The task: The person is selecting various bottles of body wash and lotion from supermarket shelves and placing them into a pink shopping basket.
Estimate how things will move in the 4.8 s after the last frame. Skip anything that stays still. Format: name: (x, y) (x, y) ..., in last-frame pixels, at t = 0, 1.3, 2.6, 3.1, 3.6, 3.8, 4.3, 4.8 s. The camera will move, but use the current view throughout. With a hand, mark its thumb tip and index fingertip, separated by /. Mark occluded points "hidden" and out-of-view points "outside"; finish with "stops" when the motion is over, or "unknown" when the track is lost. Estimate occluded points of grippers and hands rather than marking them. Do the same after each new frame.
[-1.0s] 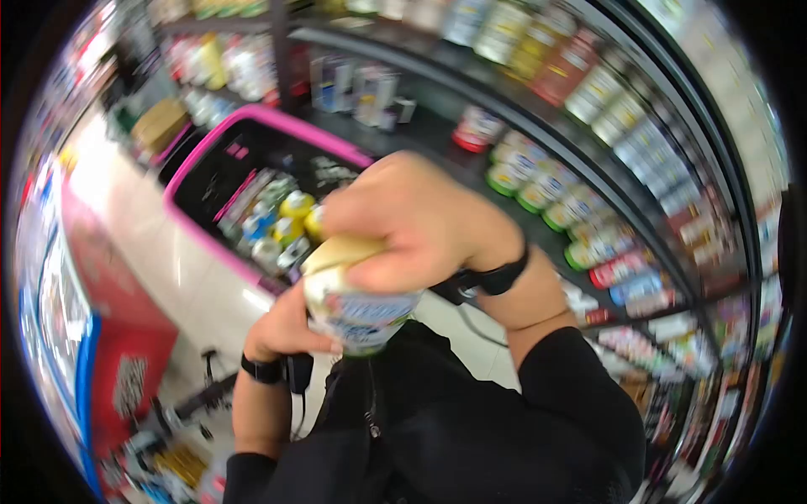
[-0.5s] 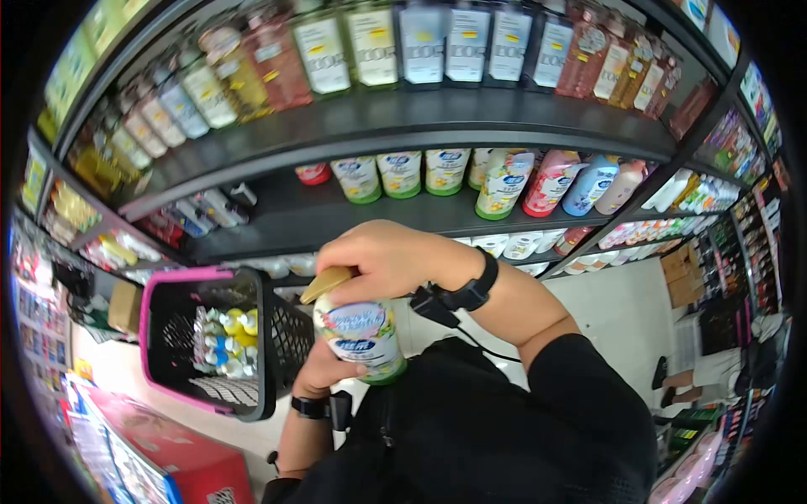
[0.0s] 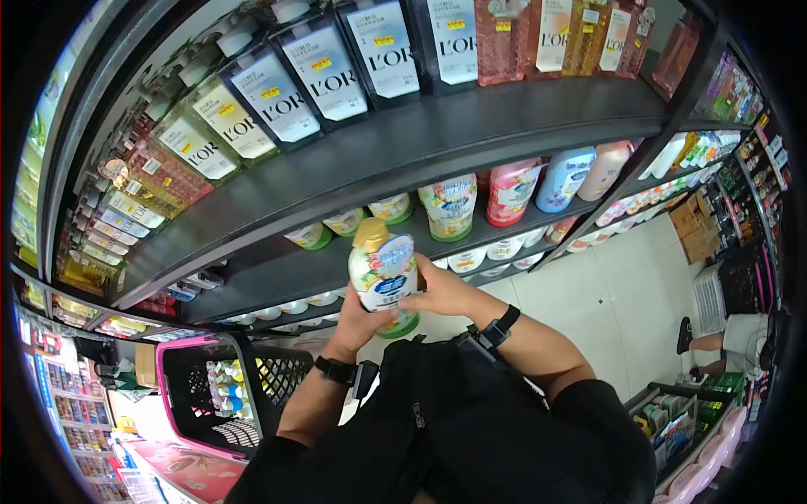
white floral body wash bottle with gold pump and green base: (385, 277) (390, 230) stops
pale green body wash bottle with gold pump: hidden hidden hidden hidden hidden hidden (267, 390) (239, 412)
left hand: (398, 314)/(381, 273) (400, 263)/(385, 235) (402, 259)/(385, 231) (401, 259)/(385, 233) (393, 270)/(372, 248) (386, 322)/(373, 309) (315, 383)/(310, 373) (221, 400)/(220, 399)
right hand: (400, 304)/(401, 257) (419, 267)/(420, 237) (525, 339)/(531, 332) (526, 347)/(530, 341) (525, 351)/(527, 350) (522, 358)/(524, 361) (470, 338)/(474, 339) (407, 353)/(409, 351)

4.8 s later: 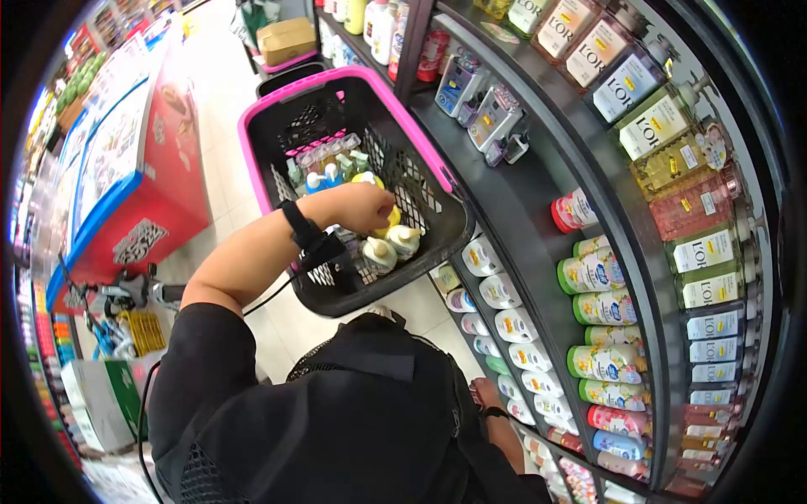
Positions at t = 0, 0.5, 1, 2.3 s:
left hand: (384, 226)/(378, 219) (379, 254)/(379, 245) (381, 257)/(381, 248) (431, 205)/(448, 161)
right hand: (470, 381)/(474, 384) (459, 418)/(457, 419) (453, 411)/(452, 413) (435, 263)/(486, 182)

